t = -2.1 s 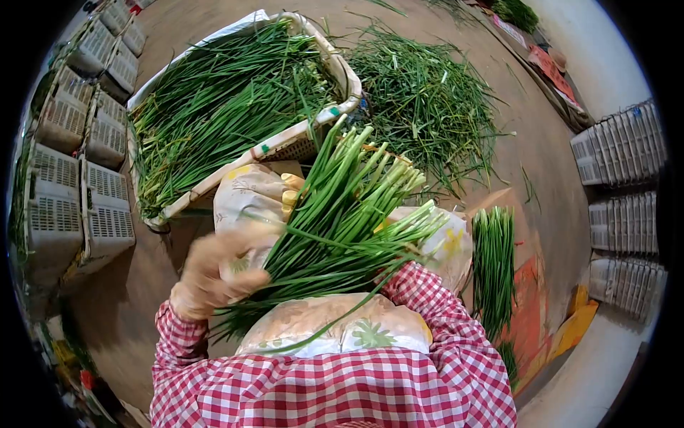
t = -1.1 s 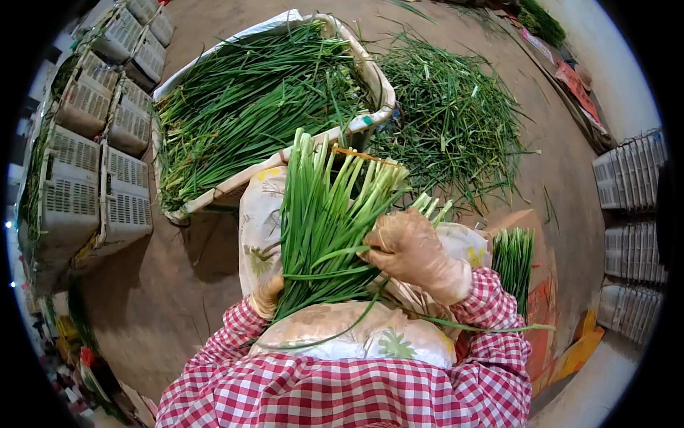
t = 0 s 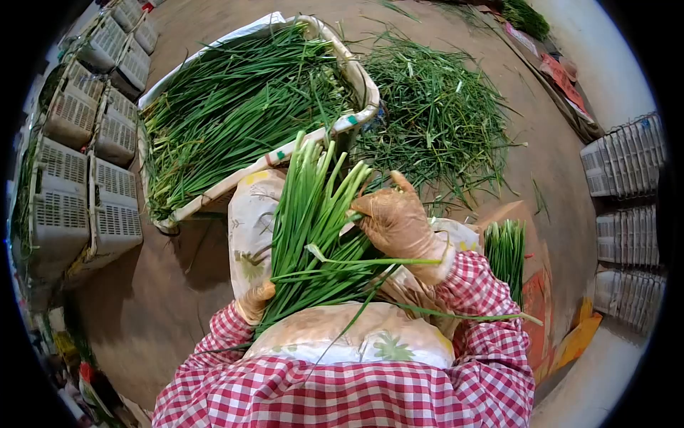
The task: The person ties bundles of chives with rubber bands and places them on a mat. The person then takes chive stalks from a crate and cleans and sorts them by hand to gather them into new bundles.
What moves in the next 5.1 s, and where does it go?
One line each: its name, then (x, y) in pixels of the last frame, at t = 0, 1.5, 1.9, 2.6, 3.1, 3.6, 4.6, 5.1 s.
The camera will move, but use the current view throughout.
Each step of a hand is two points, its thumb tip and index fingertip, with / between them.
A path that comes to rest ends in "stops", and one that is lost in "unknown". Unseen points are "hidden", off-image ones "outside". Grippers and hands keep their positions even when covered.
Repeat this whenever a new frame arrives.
bunch of green chives: hidden (310, 230) (319, 236) (315, 238) (316, 235) (322, 242) stops
right hand: (363, 219)/(355, 209) (373, 198)/(372, 198) (373, 214)/(370, 199) (457, 119)/(462, 114) (376, 184)/(385, 177) (458, 94)/(478, 117) (459, 106)/(481, 74) (377, 211)/(381, 199)

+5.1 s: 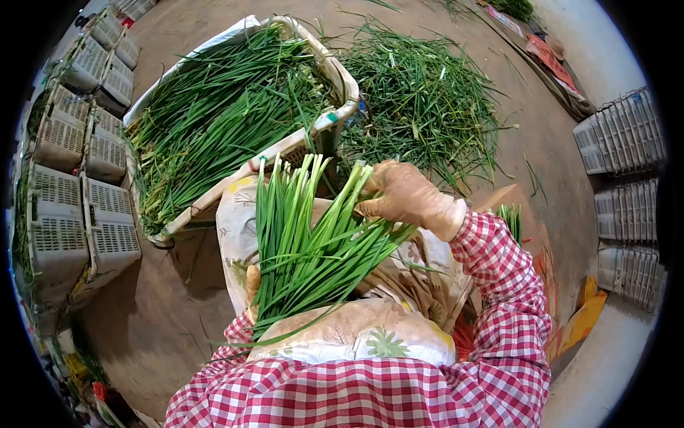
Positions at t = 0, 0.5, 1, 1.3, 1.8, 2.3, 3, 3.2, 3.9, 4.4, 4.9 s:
bunch of green chives: (312, 244) (314, 240) (312, 242) (310, 242) (308, 244) (303, 243) (305, 242) (311, 243) (302, 241) (308, 243) (299, 222)
right hand: (360, 209)/(364, 196) (369, 182)/(369, 178) (458, 95)/(470, 97) (352, 155)/(354, 152) (480, 64)/(482, 69) (395, 118)/(387, 120) (367, 204)/(365, 197) (373, 174)/(371, 168) (384, 211)/(384, 205) (444, 148)/(435, 140) (338, 273)/(339, 268)

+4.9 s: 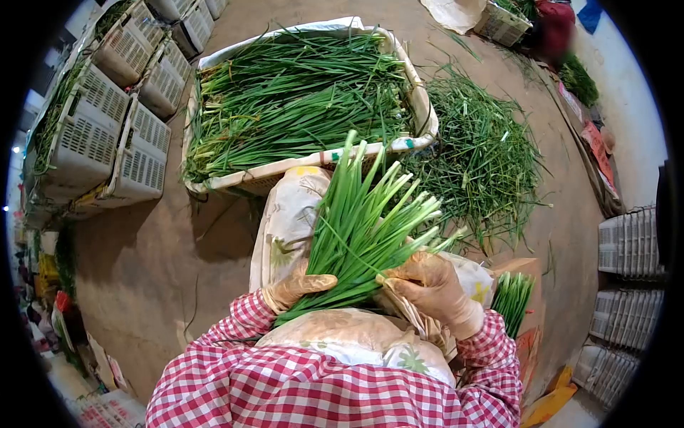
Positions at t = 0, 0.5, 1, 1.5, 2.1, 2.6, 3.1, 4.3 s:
bunch of green chives: (363, 227) (388, 239) (392, 249) (402, 257) (389, 254) (358, 246) (460, 207) (423, 244)
left hand: (334, 281)/(342, 245) (358, 291)/(362, 265) (361, 290)/(372, 266) (362, 294)/(375, 271) (339, 291)/(357, 269) (304, 266)/(334, 253) (427, 269)/(427, 216) (412, 194)/(422, 182)
right hand: (391, 283)/(391, 280) (511, 178)/(508, 166) (424, 226)/(428, 214) (526, 274)/(511, 268) (506, 170)/(496, 169) (440, 272)/(432, 267) (435, 231)/(421, 211) (412, 271)/(451, 243)

